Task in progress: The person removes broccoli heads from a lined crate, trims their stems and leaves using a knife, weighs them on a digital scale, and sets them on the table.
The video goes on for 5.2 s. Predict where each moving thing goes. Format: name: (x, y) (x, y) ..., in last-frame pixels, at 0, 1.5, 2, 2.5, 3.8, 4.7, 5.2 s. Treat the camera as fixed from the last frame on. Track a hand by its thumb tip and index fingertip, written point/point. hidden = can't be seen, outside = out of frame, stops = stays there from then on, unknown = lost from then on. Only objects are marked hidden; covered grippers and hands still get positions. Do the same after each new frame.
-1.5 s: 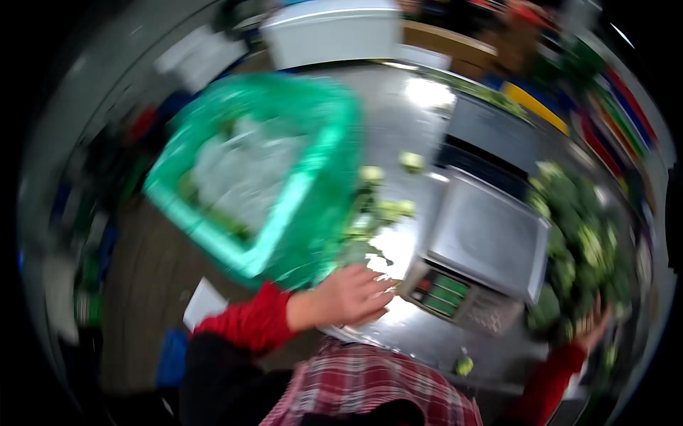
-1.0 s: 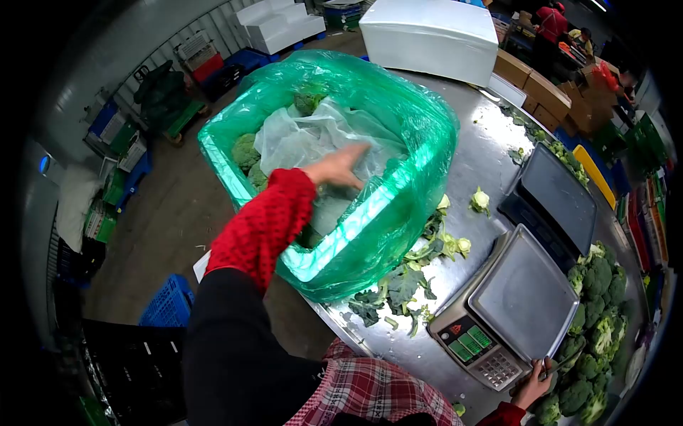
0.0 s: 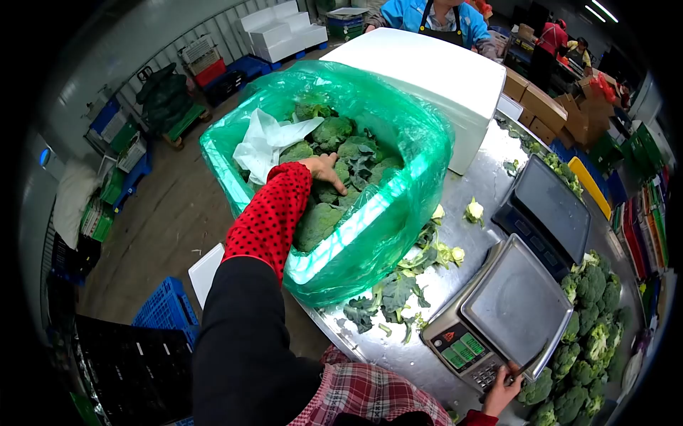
curved trimming knife: (527, 368) (493, 344) (495, 354) (468, 339) (399, 321) (425, 354) (416, 343)
large broccoli head: (331, 179) (331, 175) (336, 165) (352, 160) (357, 143) (399, 321) (383, 336)
left hand: (342, 192)/(334, 158) (334, 188)/(333, 148) (328, 177)/(329, 134) (351, 152)/(338, 127) (338, 118)/(345, 117) (393, 310)/(398, 296) (378, 324)/(383, 314)
right hand: (504, 368)/(510, 364) (468, 357)/(475, 351) (470, 365)/(477, 360) (444, 354)/(452, 348) (404, 331)/(424, 318) (412, 370)/(422, 361) (399, 361)/(410, 349)

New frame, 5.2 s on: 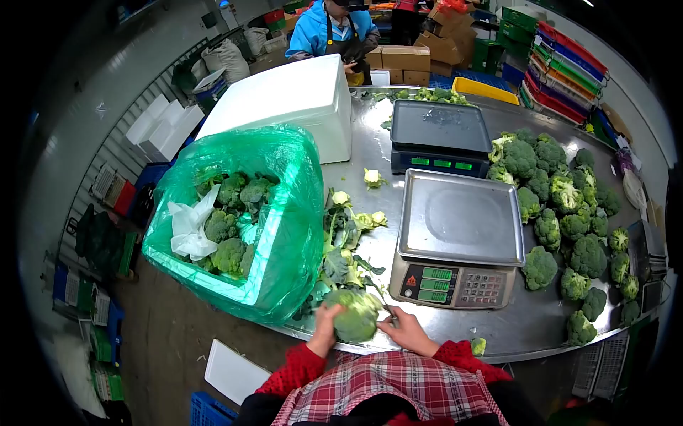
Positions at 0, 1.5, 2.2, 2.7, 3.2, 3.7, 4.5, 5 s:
curved trimming knife: (383, 302) (389, 330) (386, 317) (386, 309) (378, 318) (381, 299) (375, 318) (389, 307)
large broccoli head: (353, 314) (355, 315) (358, 312) (371, 317) (343, 321) (345, 304) (358, 308) (357, 308)
left hand: (341, 306)/(343, 298) (347, 314)/(338, 302) (356, 309)/(343, 301) (369, 313)/(354, 300) (319, 314)/(328, 309) (337, 318)/(325, 284) (355, 328)/(339, 298) (353, 325)/(342, 294)
right hand: (378, 325)/(384, 311) (390, 334)/(394, 328) (396, 327)/(399, 323) (405, 321)/(409, 322) (388, 328)/(391, 325) (386, 321)/(391, 316) (407, 327)/(398, 315) (397, 326)/(392, 320)

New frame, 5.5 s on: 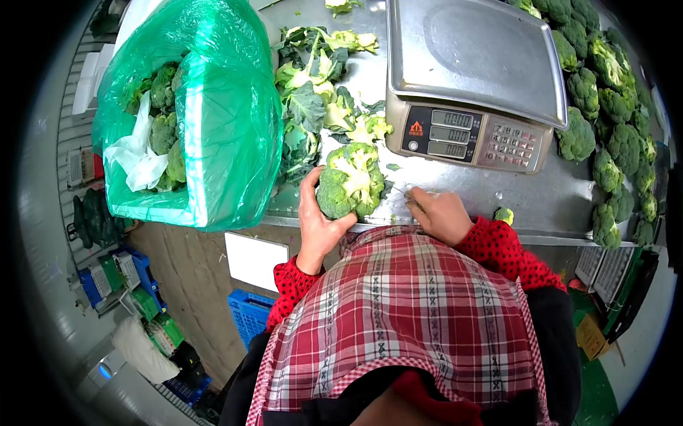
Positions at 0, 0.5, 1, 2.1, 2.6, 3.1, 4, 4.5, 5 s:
curved trimming knife: (403, 194) (401, 177) (389, 156) hidden (441, 169) (508, 196) (506, 185) stops
large broccoli head: (350, 182) (348, 184) (330, 198) (292, 185) (297, 184) (433, 64) (495, 83) stops
left hand: (350, 211)/(323, 169) (347, 213)/(318, 174) (328, 226)/(298, 193) (282, 214)/(259, 190) (286, 217)/(265, 190) (448, 115)/(471, 55) (415, 210)/(408, 183) (375, 193)/(368, 173) (375, 192)/(367, 172)
right hand: (409, 206)/(412, 197) (416, 201)/(418, 193) (394, 169)/(397, 153) (413, 204)/(412, 188) (454, 193)/(454, 184) (498, 212)/(511, 197) stops

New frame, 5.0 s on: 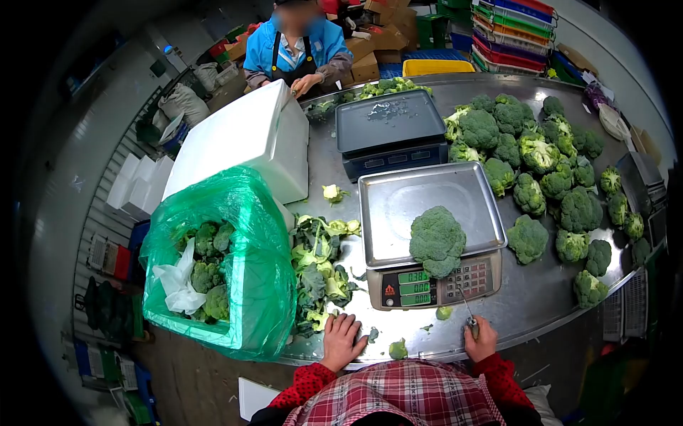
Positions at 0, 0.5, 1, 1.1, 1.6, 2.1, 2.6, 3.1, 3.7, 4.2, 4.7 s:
curved trimming knife: (467, 309) (468, 309) (469, 311) (469, 312) (467, 309) (472, 317) (443, 317) (465, 278) (520, 235) (559, 196) (468, 231)
large broccoli head: (438, 241) (438, 241) (438, 241) (438, 241) (438, 241) (438, 241) (438, 241) (438, 241) (479, 238) hidden hidden
small broccoli floret: (398, 349) (398, 349) (398, 349) (398, 349) (398, 349) (398, 349) (400, 347) (444, 339) stops
left hand: (365, 337)/(359, 323) (366, 338)/(360, 323) (366, 337)/(360, 323) (366, 337)/(360, 323) (365, 336)/(358, 322) (360, 334)/(356, 322) (405, 351)/(404, 335) (414, 331)/(409, 317) (402, 340)/(398, 329) (276, 292)/(264, 276) (236, 283)/(221, 275)
right hand: (468, 329)/(474, 318) (468, 328)/(475, 318) (469, 328)/(475, 317) (469, 328)/(475, 317) (468, 328)/(474, 317) (467, 327)/(473, 315) (440, 322)/(445, 309) (460, 303)/(471, 289) (510, 243)/(495, 236) (546, 192)/(538, 184) (447, 257)/(445, 255)

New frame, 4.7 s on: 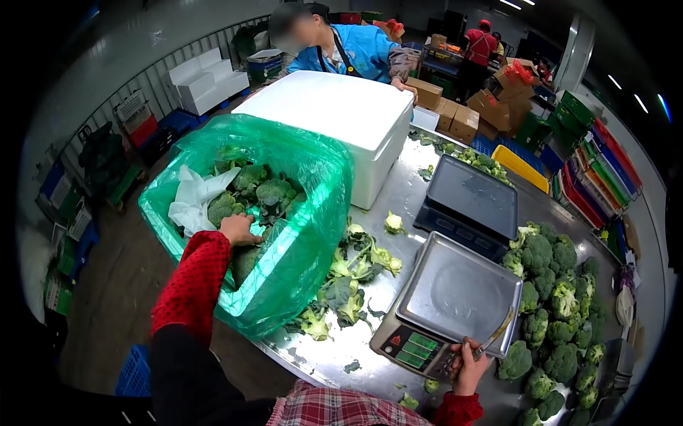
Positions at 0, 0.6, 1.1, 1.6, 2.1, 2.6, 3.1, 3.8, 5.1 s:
curved trimming knife: (494, 333) (482, 355) (453, 355) (423, 353) (368, 347) (371, 349) (374, 350) (364, 346) (375, 346)
round broccoli head: (233, 240) (225, 241) (225, 226) (357, 341) (344, 347) (345, 346) (352, 341) (344, 349) (328, 350)
left hand: (259, 241)/(247, 222) (237, 240)/(224, 232) (233, 214)/(214, 195) (326, 320)/(330, 308) (341, 353)/(321, 328) (348, 355)/(321, 331) (359, 353)/(330, 327) (341, 356)/(322, 331) (309, 343)/(315, 338)
right hand: (467, 344)/(465, 341) (454, 368)/(452, 365) (429, 369)/(426, 366) (400, 373)/(401, 366) (368, 373)/(376, 357) (366, 383)/(371, 371) (381, 370)/(383, 366) (370, 368)/(374, 363) (376, 367)/(379, 363)

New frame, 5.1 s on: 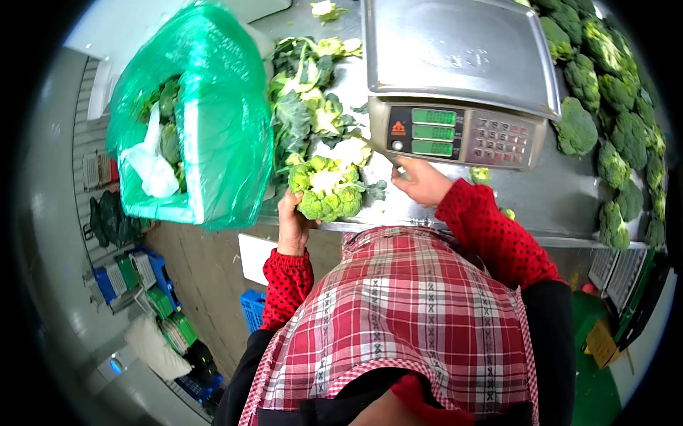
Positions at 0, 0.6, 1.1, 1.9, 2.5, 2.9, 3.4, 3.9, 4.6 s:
curved trimming knife: (379, 151) (337, 131) (339, 122) (361, 182) (368, 176) (368, 164) (420, 163) (469, 163) (491, 46)
round broccoli head: (326, 187) (301, 227) (320, 201) (319, 201) (314, 220) (312, 208) (326, 161) (421, 52) (426, 53)
left hand: (298, 194)/(308, 181) (261, 234)/(282, 197) (304, 222)/(299, 179) (300, 211)/(301, 189) (295, 231)/(299, 218) (299, 223)/(290, 196) (298, 171)/(296, 148) (418, 88)/(438, 48) (356, 169)/(345, 148)
right hand: (394, 179)/(396, 171) (344, 161)/(353, 140) (338, 170)/(336, 153) (403, 189)/(393, 179) (390, 199)/(392, 190) (386, 198)/(383, 180) (372, 217)/(379, 209) (445, 198)/(449, 189) (463, 109)/(491, 62)

